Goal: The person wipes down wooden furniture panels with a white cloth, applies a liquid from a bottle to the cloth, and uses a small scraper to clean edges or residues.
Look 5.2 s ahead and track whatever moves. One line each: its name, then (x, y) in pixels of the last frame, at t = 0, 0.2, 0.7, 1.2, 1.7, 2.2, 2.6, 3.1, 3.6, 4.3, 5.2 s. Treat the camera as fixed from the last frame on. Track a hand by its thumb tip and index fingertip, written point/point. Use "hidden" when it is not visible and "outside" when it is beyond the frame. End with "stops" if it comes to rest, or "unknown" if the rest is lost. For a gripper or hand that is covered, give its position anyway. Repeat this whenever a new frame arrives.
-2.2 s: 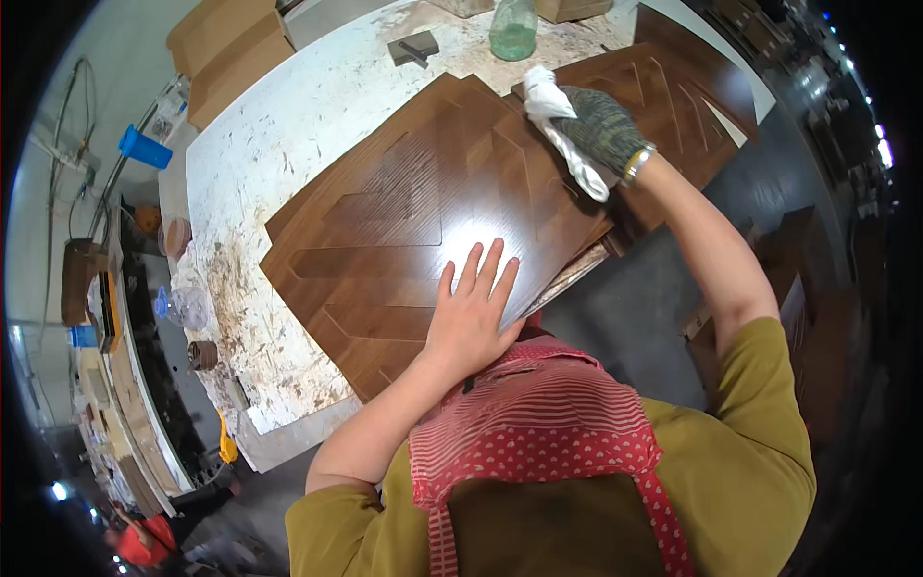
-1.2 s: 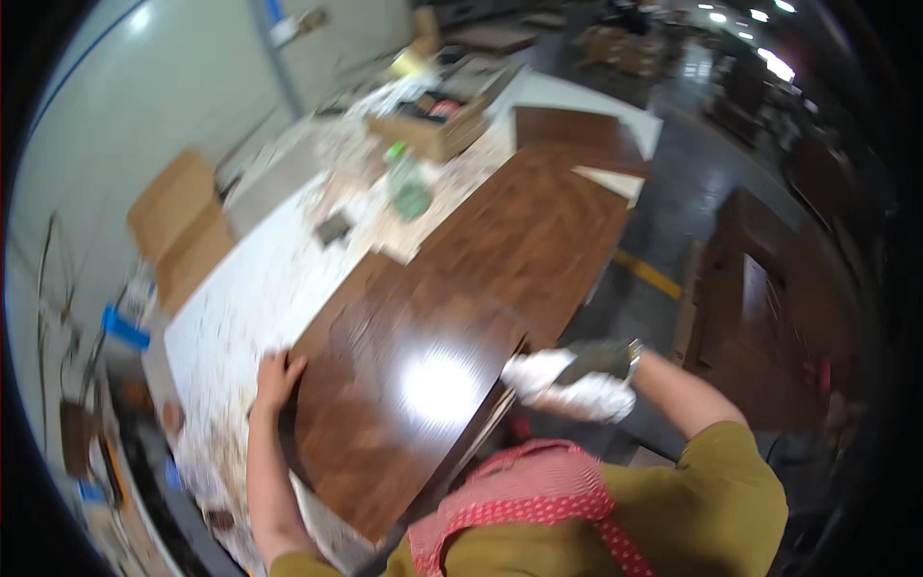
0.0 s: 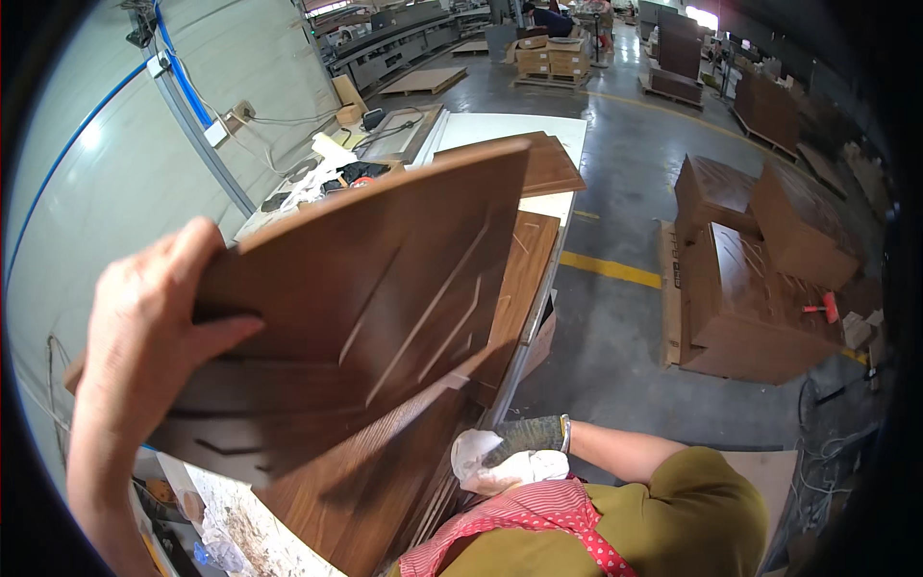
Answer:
white cloth: (498, 466) (490, 414) (609, 337) (579, 318) (550, 240) (606, 248) (436, 260) (536, 239) (518, 232) (532, 245) (540, 279)
brown grooved wooden panel: (353, 310) (410, 204) (490, 285) (485, 285) (470, 309) (471, 300) (467, 312) (477, 298) (464, 282) stops
left hand: (232, 324)/(202, 266) (267, 216)/(237, 167) (428, 260)/(410, 271) (425, 283)/(405, 277) (408, 278)/(389, 272) (410, 277)/(393, 272) (413, 275)/(396, 269) (461, 256)/(457, 254) (446, 282)/(441, 272) (496, 275)/(485, 251) (450, 289)/(440, 270)
right hand: (487, 462)/(479, 463) (474, 404)/(461, 399) (589, 304)/(568, 304) (554, 287)/(545, 292) (544, 227)/(541, 226) (578, 250)/(586, 250) (450, 263)/(445, 260) (542, 245)/(530, 239) (503, 240)/(511, 242) (533, 252)/(530, 236) (522, 283)/(519, 278)

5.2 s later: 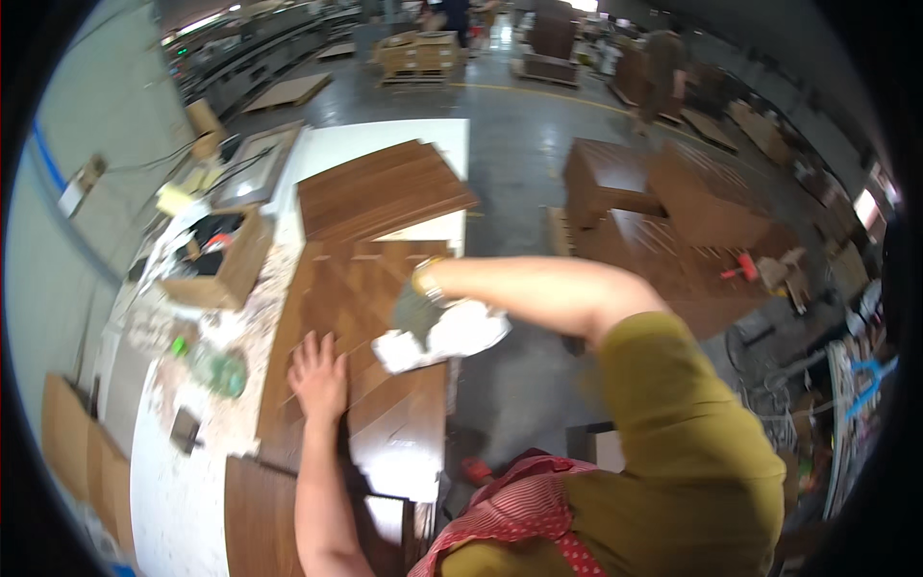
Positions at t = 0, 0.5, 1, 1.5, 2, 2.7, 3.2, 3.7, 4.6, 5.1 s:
white cloth: (447, 335) (282, 529) outside outside (255, 568) outside (239, 515) outside outside (372, 489)
left hand: (342, 360)/(325, 338) (248, 575)/(224, 564) outside/(236, 576) outside outside outside outside outside outside (378, 570)/(338, 550)
right hand: (428, 345)/(420, 336) (335, 555)/(282, 548) outside outside outside/(270, 571) outside (252, 529)/(248, 518) outside outside (398, 496)/(371, 469)

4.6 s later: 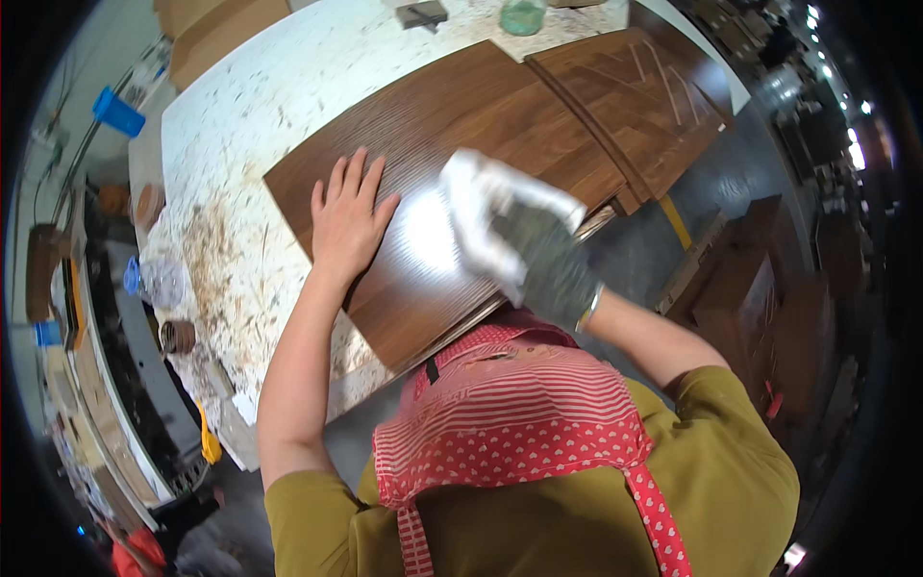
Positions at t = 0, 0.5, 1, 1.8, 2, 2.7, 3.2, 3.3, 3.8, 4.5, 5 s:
white cloth: (487, 209) (626, 153) (482, 40) (563, 133) (523, 84) (495, 153) (346, 227) (366, 325) (424, 379) (581, 193) (592, 167)
left hand: (390, 198)/(376, 162) (532, 219)/(524, 169) (532, 242)/(539, 186) (526, 240)/(532, 190) (528, 238)/(537, 191) (481, 201)/(485, 180) (303, 162)/(293, 148) (301, 165)/(291, 152) (296, 164)/(282, 148) (370, 206)/(348, 165) (349, 199)/(341, 164)
right hand: (507, 260)/(495, 214) (645, 174)/(644, 142) (483, 27)/(478, 19) (586, 168)/(564, 138) (548, 125)/(522, 104) (531, 159)/(510, 144) (408, 244)/(375, 224) (423, 327)/(388, 322) (427, 358)/(407, 347) (620, 175)/(602, 164) (623, 149)/(606, 131)

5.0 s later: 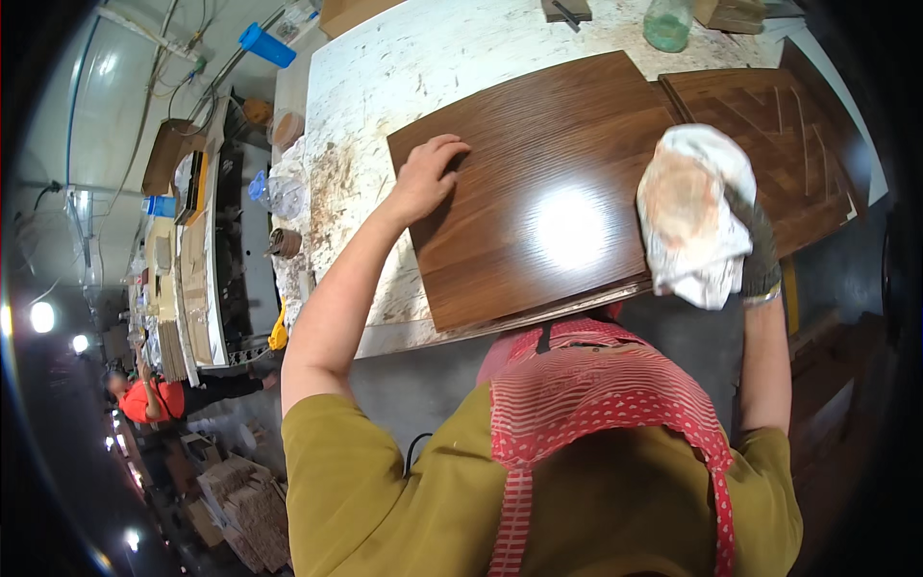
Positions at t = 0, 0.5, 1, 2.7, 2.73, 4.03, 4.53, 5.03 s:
white cloth: (692, 213) (447, 270) (657, 248) (725, 335) (732, 313) (594, 251) (776, 297) (765, 160)
brown grooved wooden panel: (534, 190) (549, 186) (526, 163) (552, 192) stops
left hand: (459, 179)/(460, 147) (443, 125)/(432, 109) (488, 82)/(481, 81) (602, 204)/(604, 165) (603, 204)/(604, 165) (604, 198)/(609, 160) (595, 192)/(601, 161) (533, 137)/(518, 107)
right hand: (726, 204)/(716, 179) (445, 287)/(441, 262) (669, 232)/(658, 208) (715, 298)/(701, 279) (728, 296)/(713, 283) (600, 298)/(598, 254) (789, 284)/(786, 262) (750, 59)/(752, 46)

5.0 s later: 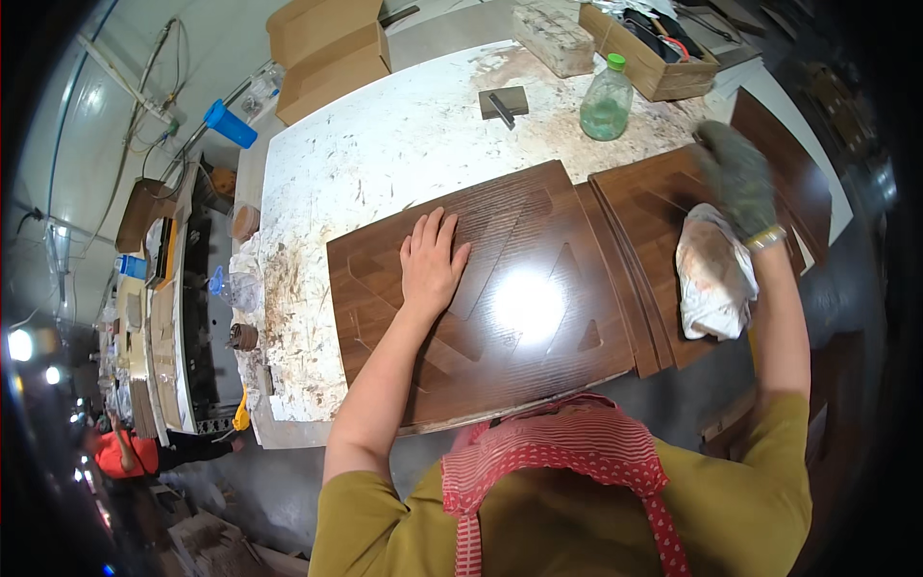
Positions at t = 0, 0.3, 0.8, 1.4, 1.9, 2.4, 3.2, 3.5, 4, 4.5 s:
small dark scraper blade: (500, 108) (506, 104) (513, 93) (573, 278) (586, 260) (584, 231) (569, 257) (577, 243) (573, 264) (560, 342)
right hand: (697, 149)/(701, 131) (509, 126)/(511, 90) (527, 101)/(528, 99) (607, 272)/(605, 262) (620, 276)/(618, 269) (614, 245)/(614, 237) (594, 267)/(595, 257) (602, 246)/(608, 240) (598, 268)/(606, 261) (595, 346)/(589, 334)

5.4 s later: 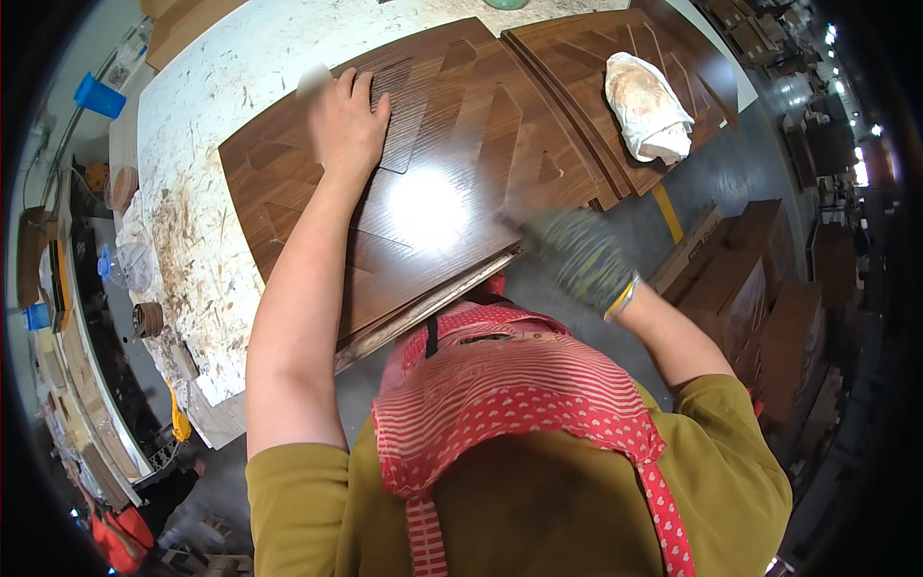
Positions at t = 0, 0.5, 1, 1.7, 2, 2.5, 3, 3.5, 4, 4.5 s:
brown grooved wooden panel: (408, 170) (402, 176) (396, 183) (392, 184) (382, 190) (389, 187) (376, 194) (356, 191) stops
small dark scraper blade: (512, 224) (540, 162) (523, 181) (427, 223) (385, 244) (319, 278) (291, 254) (265, 231) (268, 247) (268, 243)
right hand: (542, 235)/(538, 224) (542, 216)/(525, 191) (530, 218)/(530, 205) (425, 286)/(428, 280) (403, 299)/(405, 287) (353, 315)/(353, 302) (362, 338)/(346, 328) (297, 235)/(290, 229) (275, 235)/(285, 228) (280, 228)/(277, 228)

